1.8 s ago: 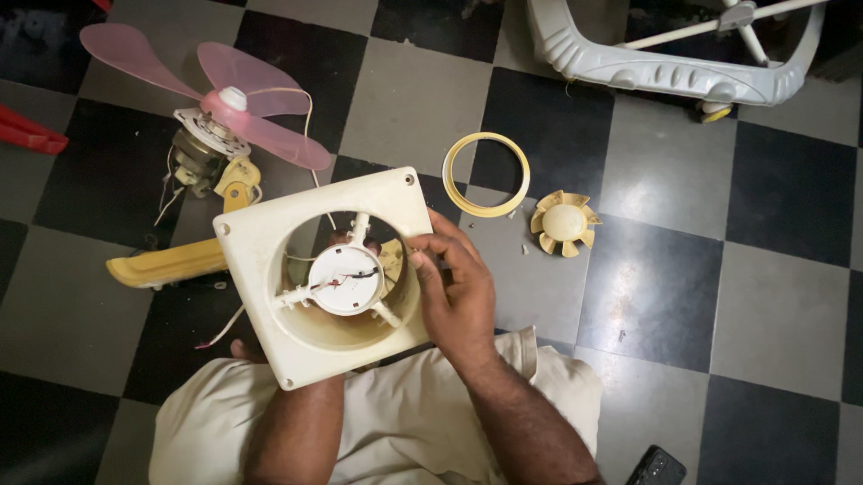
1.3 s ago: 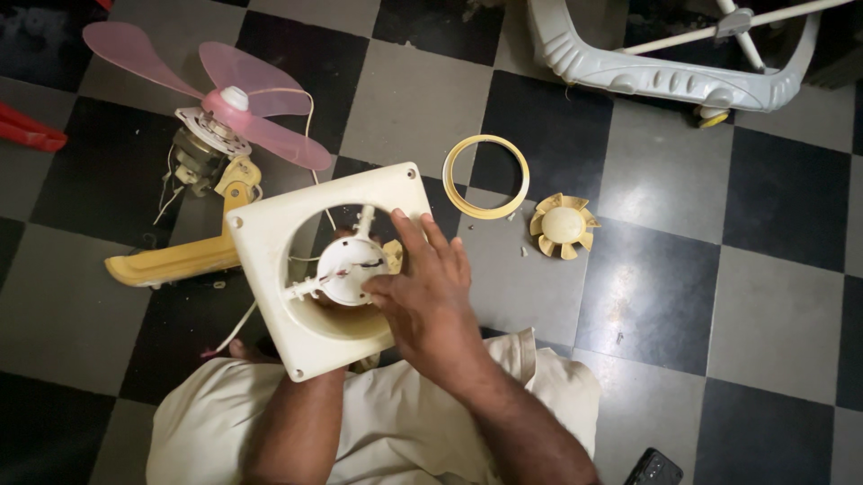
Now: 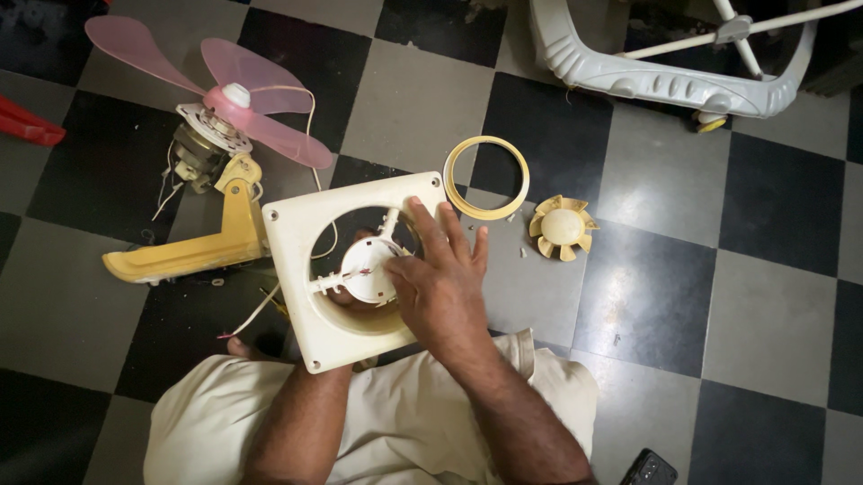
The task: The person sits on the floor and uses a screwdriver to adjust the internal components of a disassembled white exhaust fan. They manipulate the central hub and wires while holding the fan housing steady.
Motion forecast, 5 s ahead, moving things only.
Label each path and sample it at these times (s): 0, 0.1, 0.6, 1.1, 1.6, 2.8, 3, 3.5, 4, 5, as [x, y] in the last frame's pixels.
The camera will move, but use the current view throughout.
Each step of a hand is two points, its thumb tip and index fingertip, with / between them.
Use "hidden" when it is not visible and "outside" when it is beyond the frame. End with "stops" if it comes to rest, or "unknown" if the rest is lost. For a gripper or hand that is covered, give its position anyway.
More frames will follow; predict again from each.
white square exhaust fan housing: [364, 271] [360, 267] [346, 246] [328, 240] [360, 242] [362, 249] [362, 247] [363, 248] [367, 250] [367, 253]
green-handled screwdriver: hidden hidden hidden hidden hidden [403, 273] [399, 269] [399, 268] [383, 285] [386, 268]
left hand: [329, 245]/[365, 222] [329, 246]/[366, 221] [316, 248]/[355, 221] [298, 250]/[342, 217] [317, 249]/[360, 221] [332, 250]/[375, 223] stops
right hand: [393, 280]/[390, 270] [391, 290]/[386, 271] [448, 338]/[450, 337] [317, 317]/[323, 304] [315, 299]/[321, 295] [417, 279]/[431, 273] [412, 271]/[431, 267] [409, 270]/[424, 264] [367, 293]/[372, 248] [377, 279]/[366, 234]

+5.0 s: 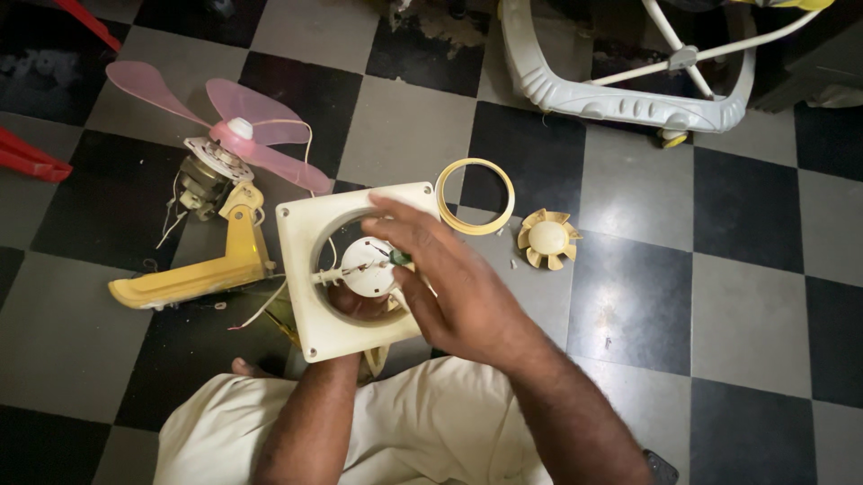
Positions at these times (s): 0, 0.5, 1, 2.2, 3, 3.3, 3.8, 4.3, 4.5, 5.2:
white square exhaust fan housing: [365, 271] [365, 269] [364, 271] [361, 267] [365, 249] [373, 239] [384, 222] [373, 242] [376, 241] [386, 250]
green-handled screwdriver: [396, 259] hidden hidden [489, 240] [444, 325] [438, 324] [403, 317] hidden hidden hidden
left hand: [336, 263]/[368, 239] [336, 262]/[366, 239] [337, 263]/[367, 240] [339, 268]/[364, 246] [337, 259]/[357, 242] [346, 243]/[356, 234] [302, 233]/[345, 221] [327, 256]/[357, 244] [326, 256]/[357, 249] [303, 258]/[309, 264]
right hand: [388, 272]/[380, 227] [395, 283]/[380, 240] [381, 293]/[375, 238] [460, 232]/[470, 235] [408, 251]/[403, 256] [415, 251]/[404, 262] [414, 252]/[398, 255] [403, 259]/[402, 264] [409, 257]/[407, 261] [411, 254]/[417, 264]

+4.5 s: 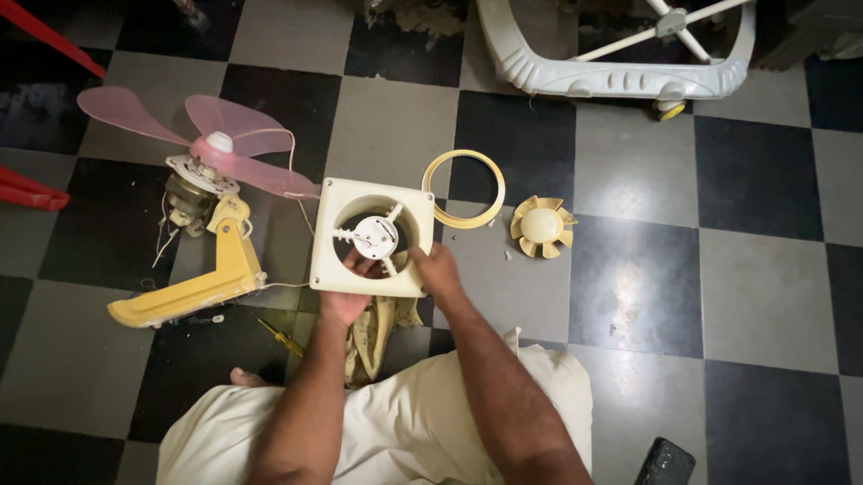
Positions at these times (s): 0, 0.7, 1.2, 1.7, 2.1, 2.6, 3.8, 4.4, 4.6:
green-handled screwdriver: hidden hidden [501, 284] [476, 297] [451, 310] [409, 332] [369, 277] [365, 276] [365, 262]
left hand: [332, 255]/[362, 246] [311, 258]/[317, 264] [293, 249]/[299, 247] [328, 249]/[326, 239] [350, 304]/[335, 277] [345, 298]/[338, 284] [343, 289]/[339, 276] [335, 287]/[331, 273] [303, 272]/[297, 257]
right hand: [412, 250]/[412, 255] [415, 247]/[422, 257] [458, 232]/[464, 226] [454, 217]/[457, 212] [362, 294]/[357, 289] [358, 294]/[355, 287] [387, 281]/[394, 257] [371, 271]/[394, 254] [386, 259]/[401, 251]

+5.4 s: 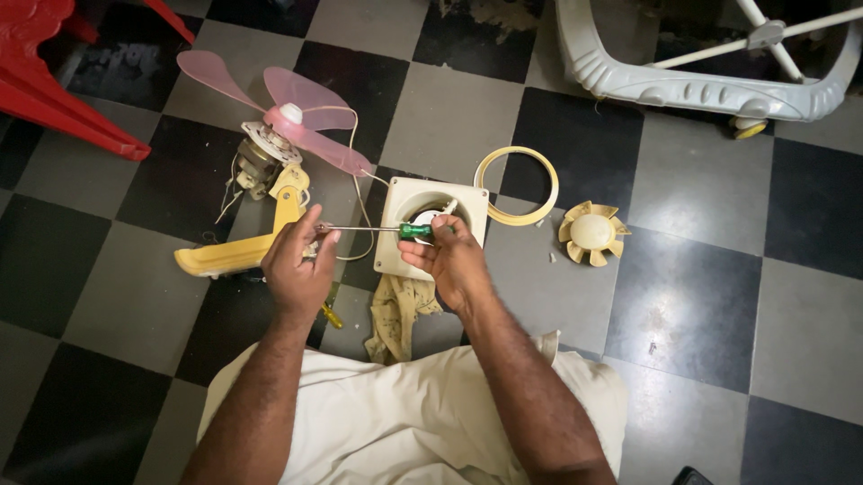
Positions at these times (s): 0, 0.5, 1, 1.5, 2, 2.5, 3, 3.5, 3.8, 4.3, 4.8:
white square exhaust fan housing: [431, 228] [431, 228] [431, 228] [431, 228] [431, 228] [424, 221] [415, 224] [413, 226] [414, 226] [412, 203] [419, 237]
green-handled screwdriver: [399, 230] [397, 230] [394, 226] [397, 228] [395, 222] [458, 189] [498, 207] [490, 252] [492, 253] [491, 248] [514, 242]
left hand: [335, 234]/[319, 208] [335, 238]/[317, 209] [311, 228]/[315, 220] [321, 231]/[326, 215] [353, 237]/[343, 203] [387, 232]/[377, 235] [378, 230]/[375, 229] [376, 233]/[377, 226] [385, 242]/[382, 233] [389, 234]/[379, 220] [390, 249]/[387, 239]
right hand: [440, 218]/[431, 222] [437, 216]/[426, 220] [432, 218]/[429, 218] [437, 221]/[431, 219] [438, 216]/[426, 214] [496, 192]/[485, 190] [535, 214]/[528, 211] [525, 259]/[524, 255] [528, 262]/[527, 259] [523, 259]/[525, 259] [551, 246]/[550, 240]

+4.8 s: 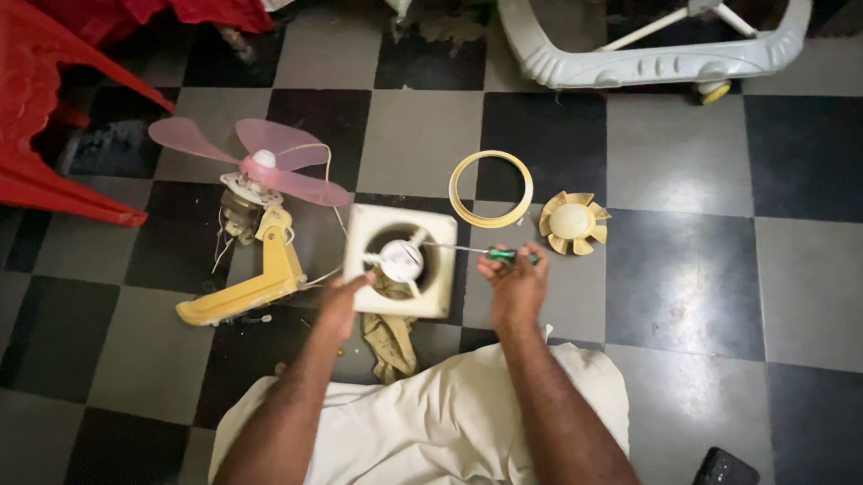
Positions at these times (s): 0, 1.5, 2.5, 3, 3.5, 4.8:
white square exhaust fan housing: [401, 260] [438, 285] stops
green-handled screwdriver: [487, 252] [459, 242] [454, 255] [422, 287] [401, 311] [392, 310]
left hand: [370, 276]/[367, 266] [337, 196]/[330, 201] [359, 271]/[363, 289] [338, 287]/[346, 276] [330, 282]/[338, 271] [327, 277]/[335, 266]
right hand: [524, 250]/[524, 245] [498, 233]/[498, 225] [493, 251]/[486, 254] [449, 309]/[438, 291] [407, 325]/[405, 306] [395, 323]/[392, 304]

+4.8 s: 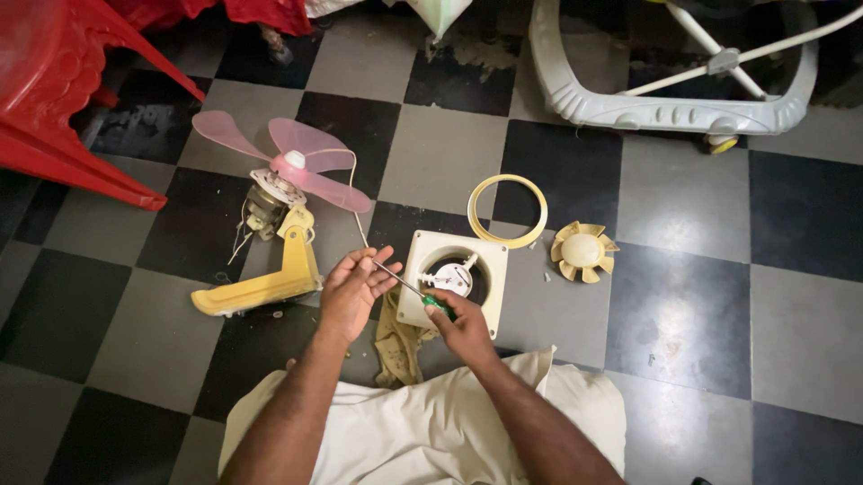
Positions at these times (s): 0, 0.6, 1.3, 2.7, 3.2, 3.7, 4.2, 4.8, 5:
white square exhaust fan housing: [453, 283] [453, 283] [453, 287] [375, 216] [373, 216] [376, 218] [375, 220] [376, 228] [375, 231]
green-handled screwdriver: [423, 296] [422, 290] [445, 277] [428, 286] [424, 283] [423, 282] [428, 276] stops
left hand: [366, 263]/[373, 253] [360, 269]/[374, 247] [426, 296]/[423, 287] [364, 258]/[355, 242] [363, 257]/[355, 240] [365, 258]/[356, 246] stops
right hand: [426, 309]/[423, 292] [429, 307]/[423, 292] [450, 294]/[446, 279] [432, 297]/[432, 286] [429, 296]/[428, 284] [428, 295]/[428, 285] [435, 291]/[440, 273] [430, 289]/[442, 276] [429, 286]/[443, 281]

